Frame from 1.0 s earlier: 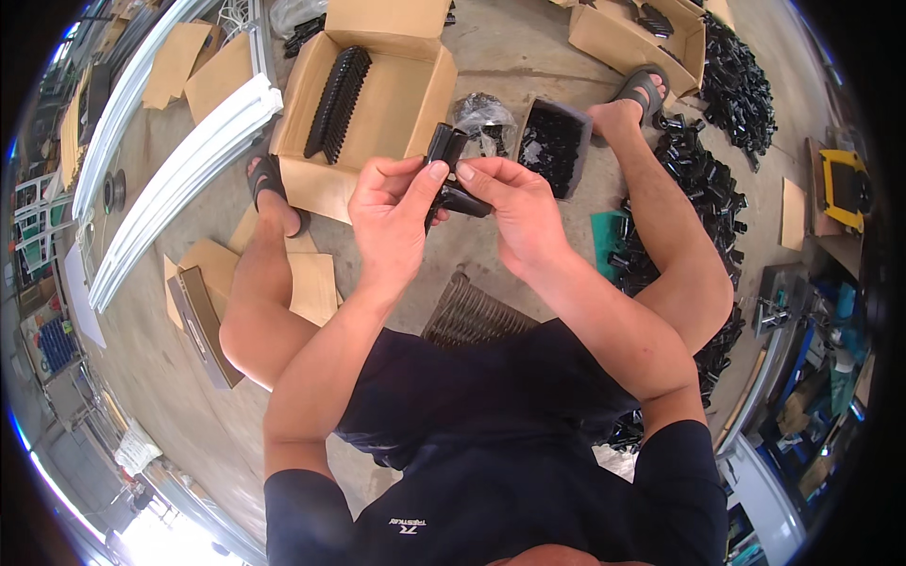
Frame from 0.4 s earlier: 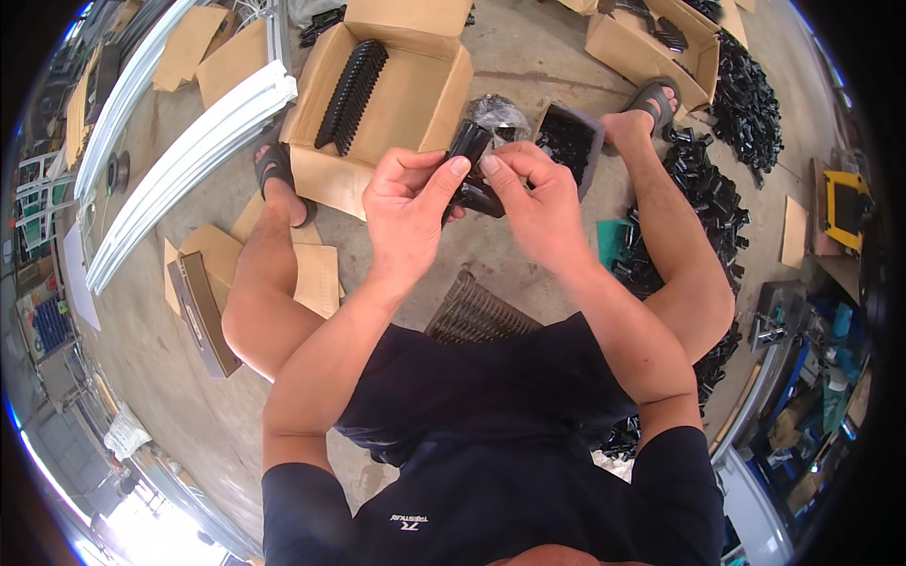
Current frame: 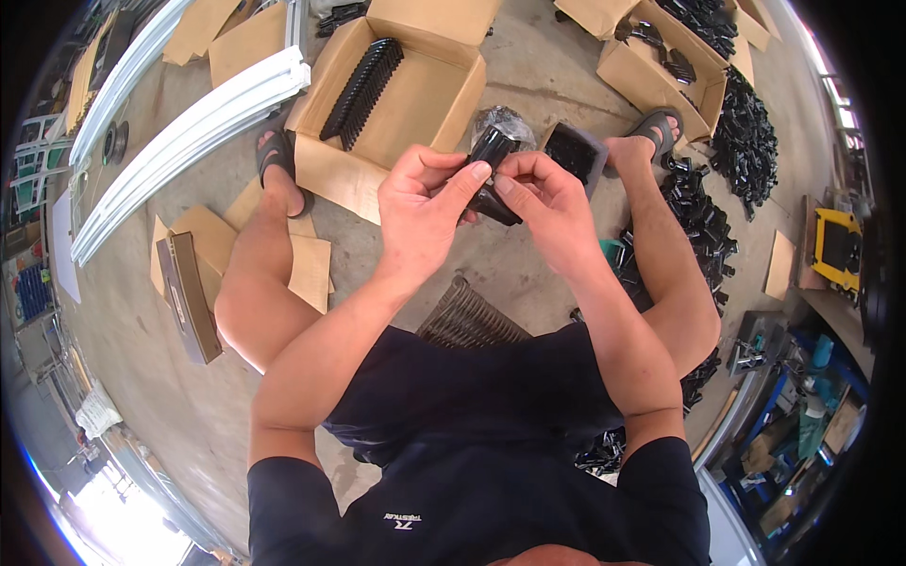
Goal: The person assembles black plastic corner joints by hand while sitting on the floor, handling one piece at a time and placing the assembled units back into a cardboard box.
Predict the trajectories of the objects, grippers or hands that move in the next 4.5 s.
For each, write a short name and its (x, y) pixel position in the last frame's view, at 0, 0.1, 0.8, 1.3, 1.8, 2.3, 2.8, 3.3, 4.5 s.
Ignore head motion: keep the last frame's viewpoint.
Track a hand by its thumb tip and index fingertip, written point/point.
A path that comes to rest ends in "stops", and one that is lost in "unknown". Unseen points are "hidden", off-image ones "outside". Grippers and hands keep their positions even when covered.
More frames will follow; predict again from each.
black plastic corner joint: (491, 173) (495, 173) (496, 175) (498, 174) (495, 175) (496, 180) (460, 174) (741, 321) hidden
left hand: (481, 168)/(467, 165) (483, 168)/(468, 166) (483, 169)/(471, 164) (485, 169)/(474, 164) (487, 170)/(474, 168) (484, 170)/(474, 165) (443, 156)/(437, 147) (429, 185)/(458, 173) (524, 276)/(511, 270)
right hand: (505, 177)/(504, 181) (506, 178)/(504, 181) (509, 178)/(506, 180) (508, 179)/(505, 181) (506, 182)/(506, 184) (506, 180)/(504, 184) (477, 192)/(471, 178) (787, 324)/(780, 306) (508, 133)/(512, 118)

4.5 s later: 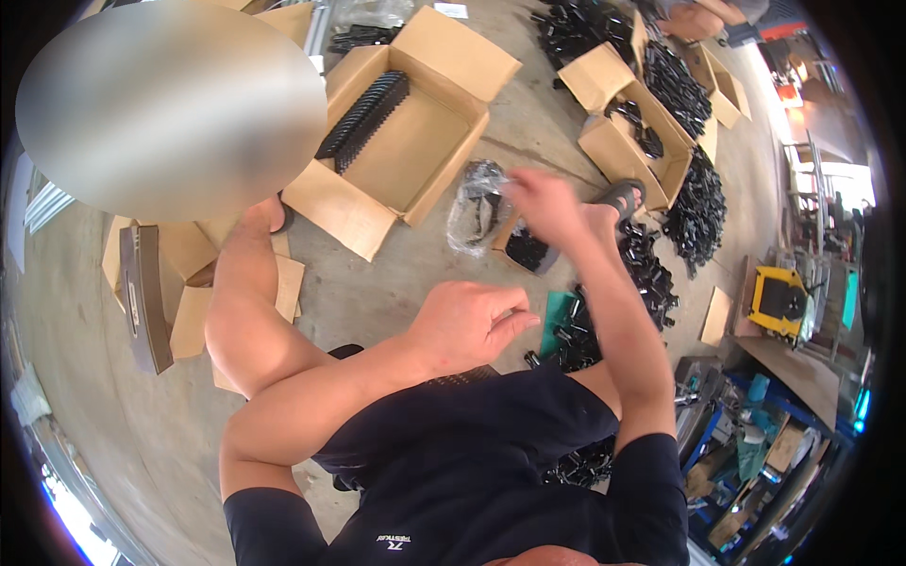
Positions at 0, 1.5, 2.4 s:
black plastic corner joint piece: hidden (364, 163) (499, 246)
left hand: (532, 324)/(519, 318) (479, 359)/(455, 337) (508, 278)/(508, 254)
right hand: (512, 194)/(515, 180) (369, 174)/(382, 161) (512, 263)/(519, 253)

